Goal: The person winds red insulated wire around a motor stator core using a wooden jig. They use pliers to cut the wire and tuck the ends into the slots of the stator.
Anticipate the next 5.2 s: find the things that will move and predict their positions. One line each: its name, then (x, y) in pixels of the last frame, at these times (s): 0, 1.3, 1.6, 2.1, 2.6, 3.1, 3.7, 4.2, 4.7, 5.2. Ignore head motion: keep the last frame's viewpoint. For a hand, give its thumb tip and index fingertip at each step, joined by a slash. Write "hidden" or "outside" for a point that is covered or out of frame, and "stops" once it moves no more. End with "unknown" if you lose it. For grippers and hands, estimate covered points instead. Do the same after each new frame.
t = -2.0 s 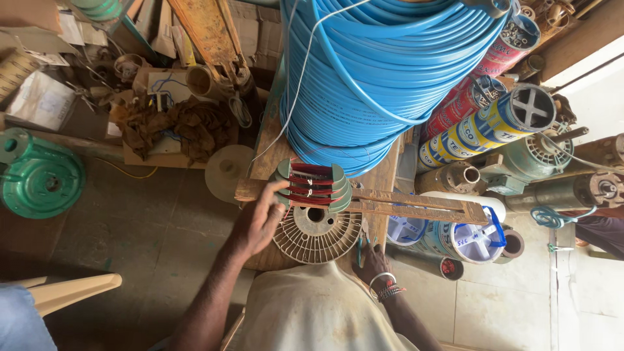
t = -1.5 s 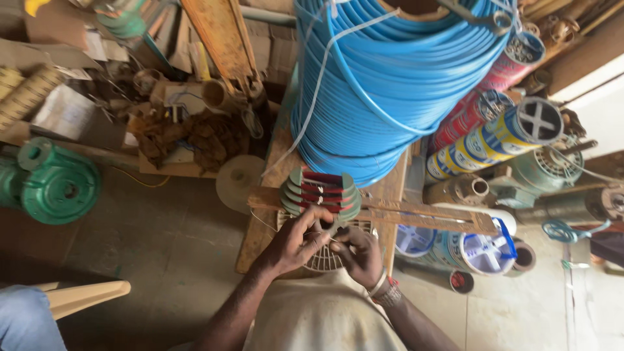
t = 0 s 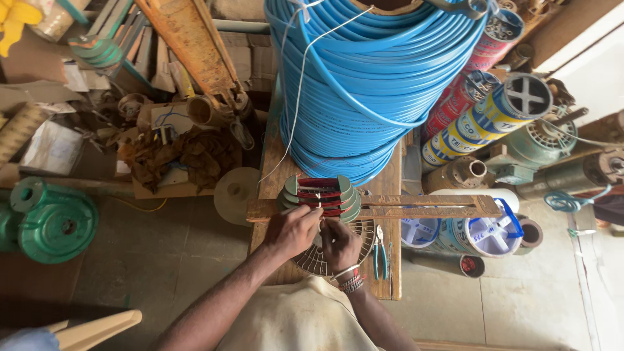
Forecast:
thin white tie wire: (319, 207) (328, 209) (326, 205) (325, 208) (275, 239) (266, 245) (265, 242) (263, 246) (266, 247) (268, 243)
right hand: (323, 225)/(324, 221) (331, 237)/(339, 216) (327, 218)/(329, 218) (330, 226)/(328, 218) (328, 210)/(320, 202) (324, 225)/(318, 213) (332, 209)/(331, 204) (328, 211)/(327, 205) (326, 212)/(318, 208) (322, 212)/(316, 207)

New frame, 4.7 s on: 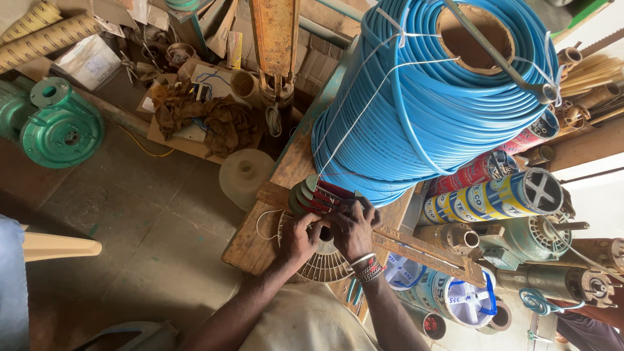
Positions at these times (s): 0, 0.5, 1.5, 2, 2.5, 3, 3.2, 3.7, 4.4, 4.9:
blue-handled pliers: (355, 290) (355, 290) (362, 276) (383, 302) (335, 262) (324, 250) (324, 249) (334, 274) (354, 287) (354, 287)
thin white tie wire: (261, 232) (260, 231) (304, 230) (291, 224) (300, 223) (345, 223) (344, 223) (306, 230) (281, 208) (281, 208)
left hand: (320, 223)/(320, 220) (320, 223)/(321, 216) (328, 220)/(324, 218) (323, 222)/(338, 217) (315, 218)/(310, 216) (311, 218)/(309, 218) (311, 218)/(308, 219) (278, 188)/(275, 174) (325, 192)/(310, 180) (305, 236)/(302, 202)
right hand: (331, 222)/(326, 216) (328, 221)/(325, 214) (343, 286)/(360, 275) (367, 320)/(370, 315) (331, 292)/(323, 277) (322, 277)/(311, 250) (323, 273)/(311, 250) (334, 302)/(332, 293) (354, 282)/(362, 278) (407, 260)/(423, 243)

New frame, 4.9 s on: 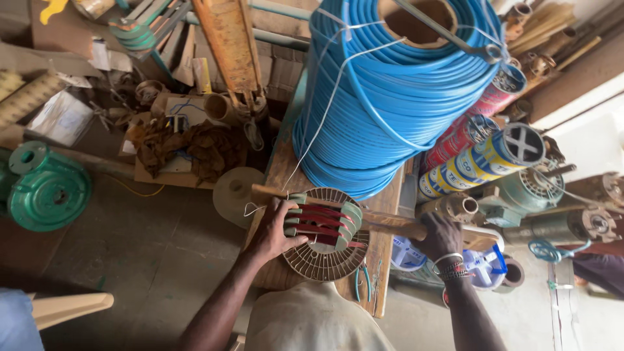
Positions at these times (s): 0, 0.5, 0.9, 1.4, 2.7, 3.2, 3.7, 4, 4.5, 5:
wooden winding jig with green formers and red wire coils: (351, 218) (354, 206) (352, 199) (356, 182) (346, 190) (345, 189) (343, 189) (344, 188) stops
thin white tie wire: (251, 209) (251, 209) (251, 209) (251, 209) hidden hidden hidden (269, 246) (315, 197) (309, 177)
left hand: (305, 240)/(295, 208) (304, 227)/(301, 207) (305, 224)/(295, 200) (319, 211)/(305, 189) (304, 207)/(291, 186) (305, 207)/(280, 173) (312, 217)/(293, 190) (295, 221)/(294, 188) (311, 224)/(316, 198) (305, 182)/(300, 185)
right hand: (410, 240)/(421, 221) (414, 217)/(422, 209) (399, 216)/(416, 196) (396, 185)/(407, 173) (369, 204)/(380, 175) (372, 213)/(383, 183) (300, 264)/(301, 264) (300, 267)/(296, 262) (311, 234)/(315, 220) (319, 220)/(317, 211)

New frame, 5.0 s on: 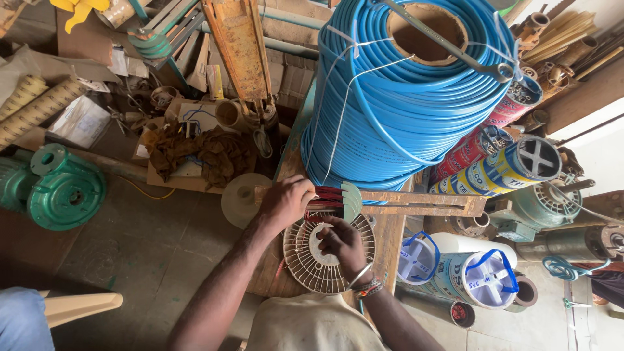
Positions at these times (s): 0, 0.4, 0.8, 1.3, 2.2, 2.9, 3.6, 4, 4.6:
thin white tie wire: (315, 197) (319, 202) (318, 206) (318, 205) (322, 203) (323, 209) stops
left hand: (313, 191)/(309, 194) (307, 200)/(307, 203) (312, 204)/(310, 206) (313, 204)/(313, 201) (311, 208)/(324, 200) (311, 207)/(314, 203) (314, 204)/(316, 207) (311, 201)/(312, 202) (312, 199)/(316, 206)
right hand: (326, 229)/(324, 220) (324, 218)/(320, 210) (322, 224)/(325, 211) (315, 207)/(316, 215) (325, 189)/(326, 187) (324, 219)/(327, 207) (320, 209)/(322, 218) (317, 211)/(320, 212) (329, 213)/(331, 208)

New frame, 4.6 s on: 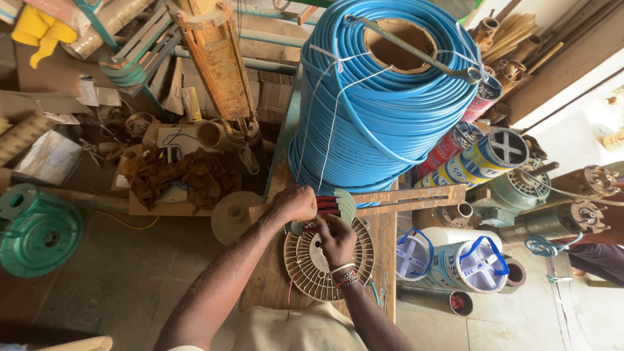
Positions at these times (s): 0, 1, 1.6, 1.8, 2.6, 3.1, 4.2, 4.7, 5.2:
thin white tie wire: (315, 220) (310, 220) (300, 209) (303, 213) stops
left hand: (302, 210)/(307, 216) (303, 209)/(306, 211) (296, 203)/(294, 202) (301, 210)/(298, 204) (293, 216)/(288, 216) stops
right hand: (320, 221)/(322, 216) (310, 226)/(315, 222) (311, 214)/(311, 211) (306, 209)/(303, 201) (301, 221)/(293, 207) (305, 215)/(304, 208) (305, 210)/(306, 206) (301, 213)/(301, 211) (306, 214)/(303, 211)

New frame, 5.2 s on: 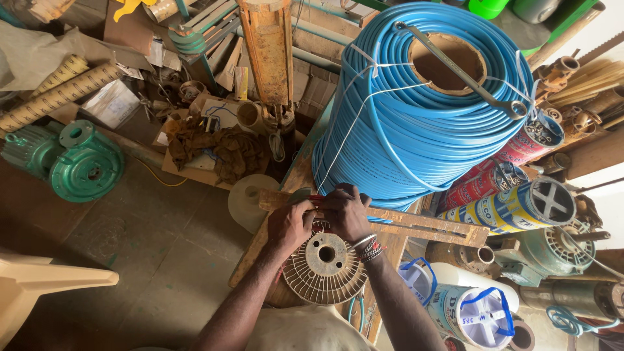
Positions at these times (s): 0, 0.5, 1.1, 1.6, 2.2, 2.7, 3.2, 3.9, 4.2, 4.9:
blue-handled pliers: (356, 311) (356, 311) (361, 310) (373, 321) (328, 248) (323, 245) (319, 237) (339, 259) (389, 306) (405, 249)
thin white tie wire: (318, 214) (322, 219) (323, 217) (316, 208) (313, 208) (311, 210) (309, 204) (295, 184) hidden hidden
left hand: (313, 213)/(310, 210) (312, 223)/(307, 218) (315, 216)/(334, 207) (317, 213)/(316, 207) (317, 206)/(310, 203) (312, 205)/(309, 204) (314, 207)/(311, 205) (301, 185)/(301, 185) (289, 216)/(287, 177) (306, 235)/(316, 198)
right hand: (324, 213)/(321, 209) (335, 209)/(336, 209) (350, 324)/(368, 311) (366, 336)/(367, 335) (337, 282)/(317, 248) (331, 278)/(311, 247) (327, 270)/(307, 239) (343, 284)/(343, 260) (377, 318)/(377, 316) (410, 241)/(406, 236)

